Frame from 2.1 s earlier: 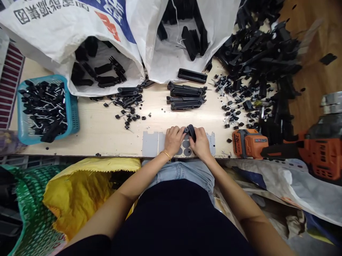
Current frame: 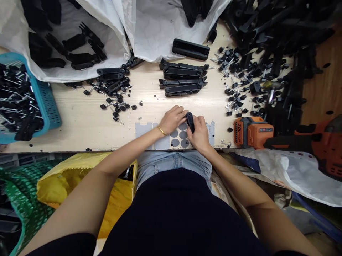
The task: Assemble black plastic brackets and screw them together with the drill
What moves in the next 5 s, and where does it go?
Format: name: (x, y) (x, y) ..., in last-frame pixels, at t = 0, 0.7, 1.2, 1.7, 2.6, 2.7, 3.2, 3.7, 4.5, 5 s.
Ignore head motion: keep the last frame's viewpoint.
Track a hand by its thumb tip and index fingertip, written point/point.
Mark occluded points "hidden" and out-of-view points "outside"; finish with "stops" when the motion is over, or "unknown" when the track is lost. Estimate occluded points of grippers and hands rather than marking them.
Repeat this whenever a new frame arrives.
black plastic bracket body: (190, 122) (190, 126) (180, 128) (180, 128) (185, 137) (184, 140) (183, 151) (185, 150) (178, 123) (174, 123)
black forked plastic arm: hidden hidden hidden (231, 122) (217, 115) (212, 118) (208, 128) (204, 124) (206, 118) (209, 127)
left hand: (189, 117)/(189, 113) (179, 116)/(182, 111) (169, 119)/(171, 112) (168, 120)/(169, 107) (187, 139)/(187, 137) (186, 143)/(186, 140) (183, 154)/(183, 149) (182, 154)/(183, 148) (180, 124)/(186, 118) (166, 115)/(173, 107)
right hand: (189, 127)/(188, 117) (193, 114)/(193, 108) (265, 36)/(265, 33) (230, 97)/(241, 89) (196, 118)/(200, 124) (194, 121)/(195, 125) (189, 130)/(192, 136) (189, 130)/(192, 138) (225, 109)/(228, 113) (240, 79)/(238, 73)

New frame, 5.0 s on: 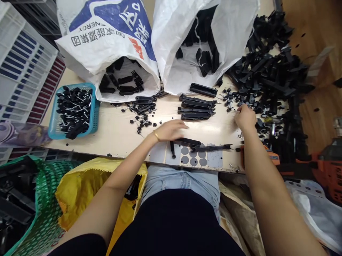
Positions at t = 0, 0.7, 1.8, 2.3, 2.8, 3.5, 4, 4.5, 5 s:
black plastic bracket body: (185, 142) (185, 142) (185, 141) (185, 141) (191, 142) (194, 158) (192, 164) (192, 164) (191, 161)
black forked plastic arm: (215, 148) (215, 148) (216, 148) (216, 148) (216, 145) (221, 135) (217, 136) (218, 134) (221, 137)
black-knob thumb screw: hidden (231, 120) (199, 144) hidden hidden hidden hidden hidden hidden
left hand: (178, 134)/(185, 128) (155, 114)/(156, 115) (170, 135)/(172, 135) (172, 138)/(172, 135) (182, 145)/(181, 139) (196, 165)/(193, 157) (192, 151)/(195, 164) (197, 150)/(199, 157) (195, 148)/(199, 153)
right hand: (239, 114)/(237, 109) (230, 121)/(229, 117) (200, 146)/(197, 144) (197, 153)/(199, 141) (201, 149)/(199, 138) (210, 136)/(203, 148) (204, 138)/(200, 149) (206, 140)/(200, 149) (207, 136)/(196, 145)

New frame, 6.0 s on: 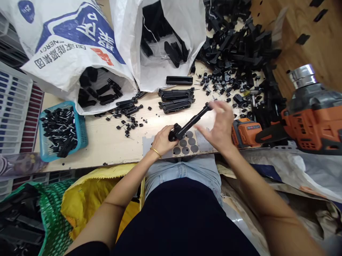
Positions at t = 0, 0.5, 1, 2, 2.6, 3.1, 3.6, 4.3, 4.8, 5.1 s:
black plastic bracket body: (175, 133) (178, 167) (182, 131) (180, 124) (178, 114) (173, 115) stops
black plastic bracket body: (180, 80) (180, 80) (180, 80) (178, 80) (180, 77) (194, 105) (185, 134) (183, 135) (185, 134) (185, 133)
black forked plastic arm: (193, 121) (186, 167) hidden hidden hidden hidden hidden hidden hidden hidden
short black ball-end link: hidden hidden hidden hidden hidden hidden (152, 141) (174, 136) (177, 132) (178, 131)
left hand: (178, 139)/(177, 127) (176, 180)/(182, 163) (187, 134)/(184, 124) (194, 126)/(190, 108) (190, 117)/(183, 99) (129, 113)/(131, 112) (148, 137)/(148, 134) (177, 135)/(176, 129) (177, 134)/(178, 128) (179, 133)/(181, 127)
right hand: (194, 123)/(201, 111) (179, 178)/(191, 181) (190, 120)/(185, 122) (188, 76)/(189, 75) (187, 81)/(191, 75) (196, 113)/(202, 107) (185, 141)/(186, 130) (182, 138)/(181, 129) stops

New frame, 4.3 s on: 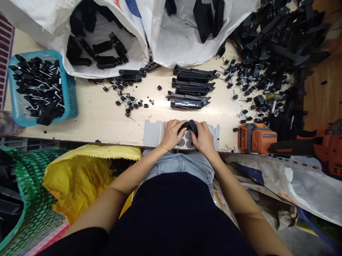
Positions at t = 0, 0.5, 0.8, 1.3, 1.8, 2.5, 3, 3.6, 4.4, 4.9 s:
black plastic bracket body: (193, 128) (195, 127) (197, 126) (200, 125) (197, 124) (199, 123) (202, 122) (191, 132) (190, 132) (193, 134)
black forked plastic arm: hidden hidden hidden hidden hidden hidden hidden hidden (248, 90) (221, 119)
short black ball-end link: (183, 127) (188, 124) (189, 123) hidden hidden hidden hidden (177, 123) (175, 123) (178, 119)
left hand: (187, 127)/(187, 120) (188, 125)/(190, 119) (189, 125)/(192, 119) (190, 123)/(193, 117) (190, 123)/(194, 117) (193, 124)/(194, 120) (194, 120)/(196, 116) (181, 122)/(184, 117) (178, 123)/(180, 114) (183, 132)/(193, 129)
right hand: (192, 131)/(192, 122) (194, 131)/(192, 122) (195, 131)/(192, 122) (196, 130)/(194, 120) (196, 130)/(194, 120) (196, 131)/(195, 120) (197, 131)/(197, 119) (217, 111)/(214, 106) (255, 99)/(255, 97) (224, 121)/(224, 126)

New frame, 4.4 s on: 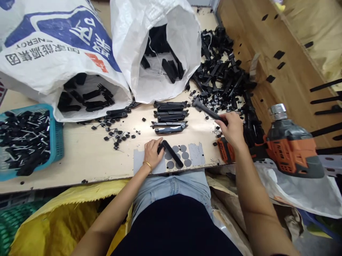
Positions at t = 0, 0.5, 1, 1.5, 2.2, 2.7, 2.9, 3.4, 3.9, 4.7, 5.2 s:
black plastic bracket body: (173, 154) (174, 154) (176, 155) (175, 161) (173, 164) (174, 161) (174, 160) (171, 163) (170, 159) (170, 159) (169, 164)
black forked plastic arm: (210, 112) (198, 137) (198, 134) (193, 139) (189, 141) (194, 139) (197, 138) (188, 137) (193, 136) (190, 134) (187, 136)
short black ball-end link: (160, 147) (162, 143) (180, 182) (179, 185) (178, 192) (182, 190) (183, 189) (179, 190) (181, 185) (183, 189) (181, 194)
left hand: (162, 147)/(163, 138) (168, 154)/(176, 150) (178, 160)/(178, 158) (174, 166)/(176, 155) (175, 169)/(175, 163) (177, 166)/(177, 160) (177, 164)/(178, 159) (173, 166)/(174, 159) (178, 161)/(176, 157) (175, 165)/(175, 161) (173, 169)/(173, 164)
right hand: (216, 119)/(217, 117) (201, 138)/(202, 142) (187, 139)/(192, 144) (181, 143)/(186, 146) (182, 143)/(180, 150) (188, 140)/(180, 151) (190, 140)/(181, 147) (180, 139)/(180, 145) (187, 137)/(175, 143) (186, 136)/(178, 144) (182, 139)/(174, 149)

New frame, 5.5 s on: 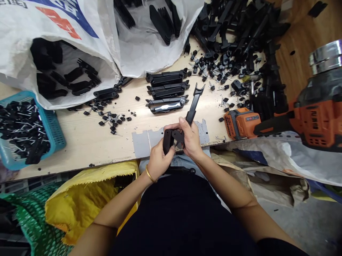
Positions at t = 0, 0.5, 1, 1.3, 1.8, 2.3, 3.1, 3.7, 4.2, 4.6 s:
black plastic bracket body: (167, 142) (167, 144) (168, 145) (167, 146) (171, 143) (177, 143) (177, 137) (175, 128) (175, 125) (170, 123)
black forked plastic arm: (191, 112) (187, 113) (187, 117) (184, 119) (180, 112) (183, 111) (201, 120) (200, 127) (197, 126) (197, 126)
short black ball-end link: (185, 170) (180, 169) (184, 169) (182, 173) (193, 166) (189, 169) (173, 161) (158, 143) (159, 138) (160, 134)
black-knob thumb screw: hidden hidden hidden hidden hidden hidden hidden hidden (211, 84) (209, 107)
left hand: (173, 146)/(172, 148) (170, 148)/(171, 140) (173, 148)/(172, 143) (172, 151)/(171, 148) (177, 148)/(176, 139) (178, 151)/(179, 139) (174, 142)/(180, 133) (169, 127)/(175, 123) (169, 121)/(174, 115) (107, 111)/(108, 107)
right hand: (182, 116)/(172, 125) (179, 117)/(173, 127) (177, 121)/(168, 132) (174, 124)/(168, 133) (172, 116)/(168, 130) (178, 112)/(177, 130) (191, 119)/(186, 129) (180, 132)/(177, 123) (210, 86)/(209, 82) (209, 109)/(207, 105)

